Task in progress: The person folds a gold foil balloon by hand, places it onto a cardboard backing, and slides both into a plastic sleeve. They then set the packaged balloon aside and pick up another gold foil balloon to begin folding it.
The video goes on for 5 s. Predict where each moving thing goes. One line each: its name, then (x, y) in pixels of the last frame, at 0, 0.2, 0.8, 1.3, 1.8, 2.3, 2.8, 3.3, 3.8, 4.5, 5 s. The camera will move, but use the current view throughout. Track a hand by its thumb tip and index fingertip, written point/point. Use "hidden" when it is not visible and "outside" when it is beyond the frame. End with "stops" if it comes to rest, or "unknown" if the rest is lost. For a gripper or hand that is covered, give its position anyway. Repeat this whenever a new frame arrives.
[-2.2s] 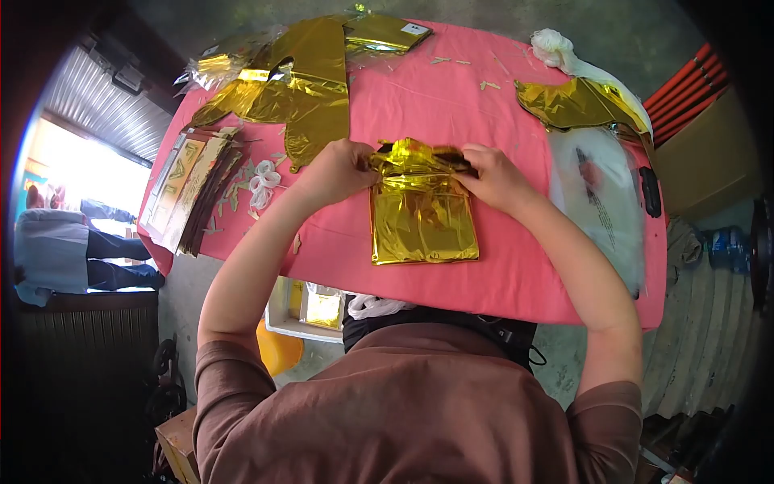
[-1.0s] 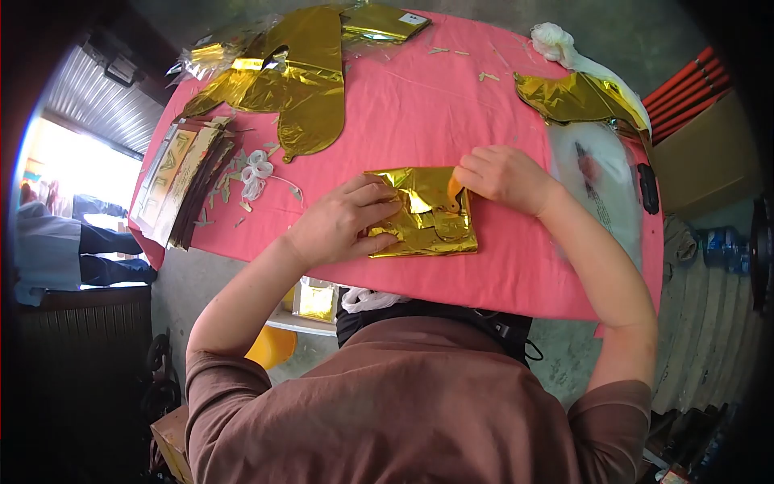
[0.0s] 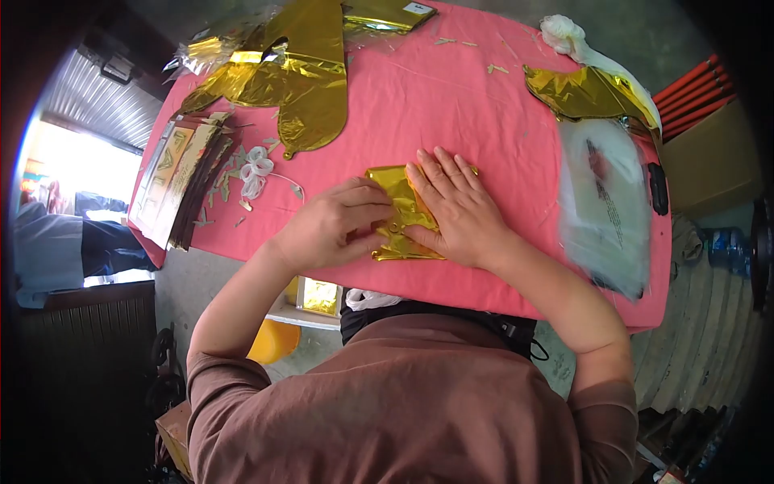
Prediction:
folded gold foil balloon: (417, 213) (417, 213) (418, 213) (419, 214) (426, 213) (434, 212) (433, 213) (432, 211) (426, 213) (418, 215) (419, 212)
left hand: (376, 241)/(391, 208) (350, 183)/(358, 154) (362, 166)/(368, 154) (404, 177)/(405, 155) unknown

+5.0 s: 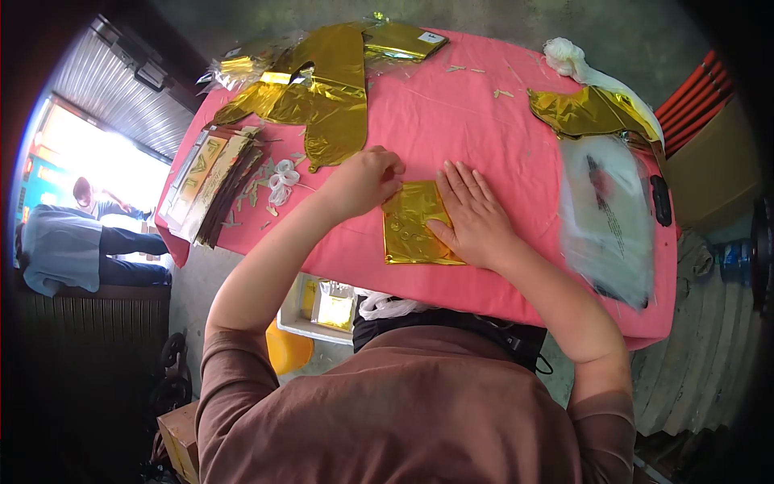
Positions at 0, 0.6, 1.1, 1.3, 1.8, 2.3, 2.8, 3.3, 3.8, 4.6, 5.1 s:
folded gold foil balloon: (429, 223) (427, 220) (461, 188) (454, 214) (458, 220) (458, 222) (512, 167) (509, 166) (526, 153) (457, 212) (453, 213)
cardboard backing card: (193, 178) (193, 178) (193, 178) (193, 178) (185, 175) (181, 169) (416, 207) (436, 220) stops
small white ribbon coil: (284, 168) (284, 168) (284, 168) (284, 168) (284, 168) (284, 168) (284, 168) (283, 167) (454, 217) hidden hidden
left hand: (396, 182)/(396, 171) (388, 188)/(385, 184) (445, 247)/(459, 234) (389, 236)/(392, 206) (251, 147)/(241, 124) (189, 122)/(187, 125) (378, 137)/(369, 135) (282, 164)/(277, 156) (447, 208)/(447, 202) (457, 257)/(474, 211) (468, 260)/(478, 202)
right hand: (432, 222)/(443, 172) (439, 213)/(454, 161) (471, 163)/(461, 179) (481, 192)/(480, 200) (488, 202)/(488, 211) (486, 200)/(484, 209) (556, 166)/(539, 155) (553, 169)/(536, 152) (563, 157)/(551, 146) (478, 193)/(476, 207) (487, 198)/(494, 188)

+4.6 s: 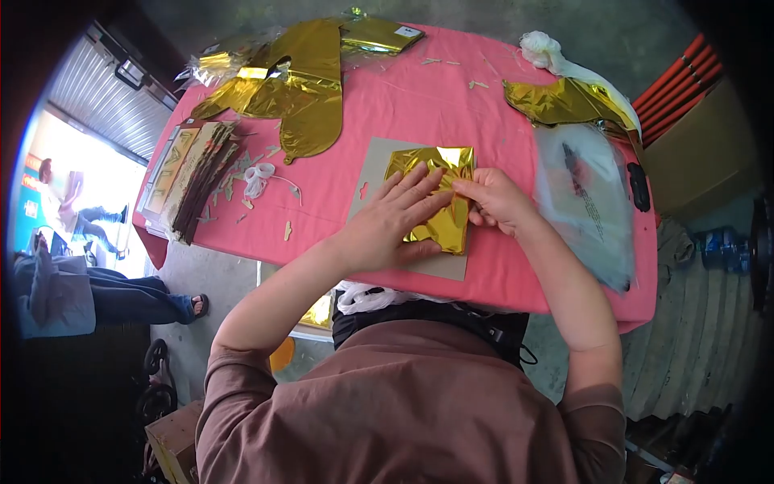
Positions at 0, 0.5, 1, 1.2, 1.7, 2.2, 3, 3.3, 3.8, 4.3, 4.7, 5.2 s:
folded gold foil balloon: (432, 198) (428, 201) (428, 199) (428, 198) (430, 200) (426, 183) (428, 209) (424, 200) (425, 201) stops
clear plastic sleeve: (585, 203) (585, 203) (585, 203) (585, 203) (585, 203) (601, 199) (586, 183) (268, 186) (312, 189) stops
left hand: (433, 243)/(449, 196) (445, 246)/(453, 188) (444, 247)/(454, 189) (443, 247)/(453, 190) (434, 241)/(443, 187) (567, 223)/(573, 219) (542, 164)/(552, 157) (292, 158)/(294, 153) (360, 224)/(374, 204) (405, 242)/(413, 220) (436, 242)/(439, 190) (432, 241)/(438, 189)
right hand: (453, 179)/(452, 194) (462, 185)/(469, 175) (452, 256)/(460, 179) (455, 257)/(467, 176) (437, 248)/(447, 164) (436, 226)/(444, 167) (434, 249)/(445, 165) (437, 251)/(445, 164) unknown

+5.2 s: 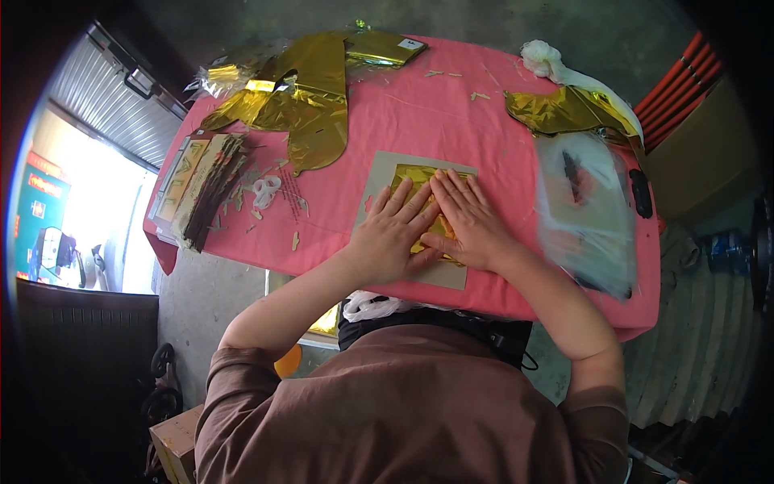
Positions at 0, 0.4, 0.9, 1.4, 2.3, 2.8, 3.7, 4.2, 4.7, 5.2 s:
folded gold foil balloon: (432, 213) (426, 212) (426, 216) (463, 210) hidden hidden hidden hidden hidden hidden
cardboard backing card: (415, 219) (415, 219) (413, 224) (450, 214) (439, 207) (431, 203) stops
clear plastic sleeve: (317, 206) (317, 206) (317, 206) (317, 206) (356, 189) (364, 189) (352, 176) (339, 172) (324, 173) (327, 174)
left hand: (434, 251)/(439, 201) (417, 204)/(424, 180) (441, 163)/(439, 163) (484, 162)/(483, 158) (406, 242)/(419, 185) (389, 225)/(402, 187) (425, 153)/(415, 148) (392, 145)/(383, 147) (376, 167)/(369, 157) (373, 166)/(378, 155)
right hand: (422, 242)/(438, 178) (418, 244)/(437, 180) (420, 247)/(438, 181) (459, 239)/(475, 177) unknown

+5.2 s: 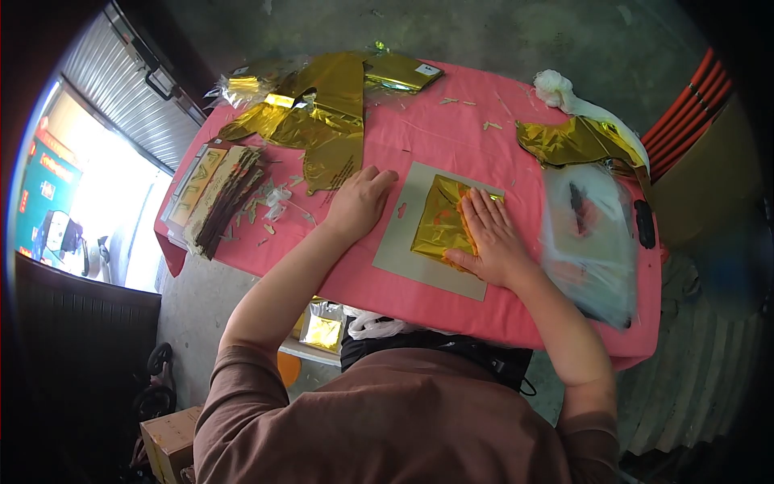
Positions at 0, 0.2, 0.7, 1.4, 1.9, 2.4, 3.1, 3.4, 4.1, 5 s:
clear plastic sleeve: (341, 196) (343, 199) (342, 199) (366, 214) (375, 210) (376, 207) (382, 211) (382, 210) (392, 217) (398, 217)
left hand: (386, 191)/(391, 181) (385, 196)/(396, 187) (391, 203)/(386, 198) (410, 205)/(408, 197) (422, 209)/(421, 197) (427, 195)/(424, 186) (439, 206)/(428, 198) (437, 204)/(428, 195) (442, 237)/(431, 192) (452, 250)/(455, 202)

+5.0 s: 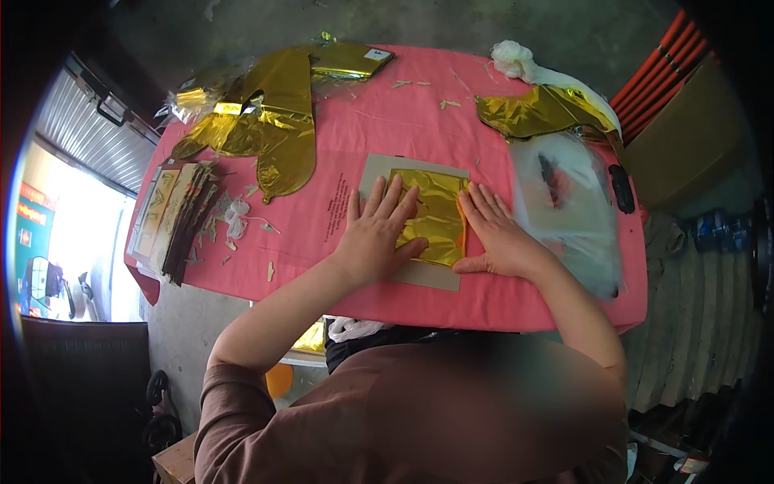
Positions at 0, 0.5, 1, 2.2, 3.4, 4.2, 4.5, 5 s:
folded gold foil balloon: (427, 217) (422, 219) (412, 222) (390, 223) stops
cardboard backing card: (411, 221) (408, 224) (399, 226) (377, 229) stops
clear plastic sleeve: (358, 214) (356, 220) (362, 220) hidden (380, 228) stops

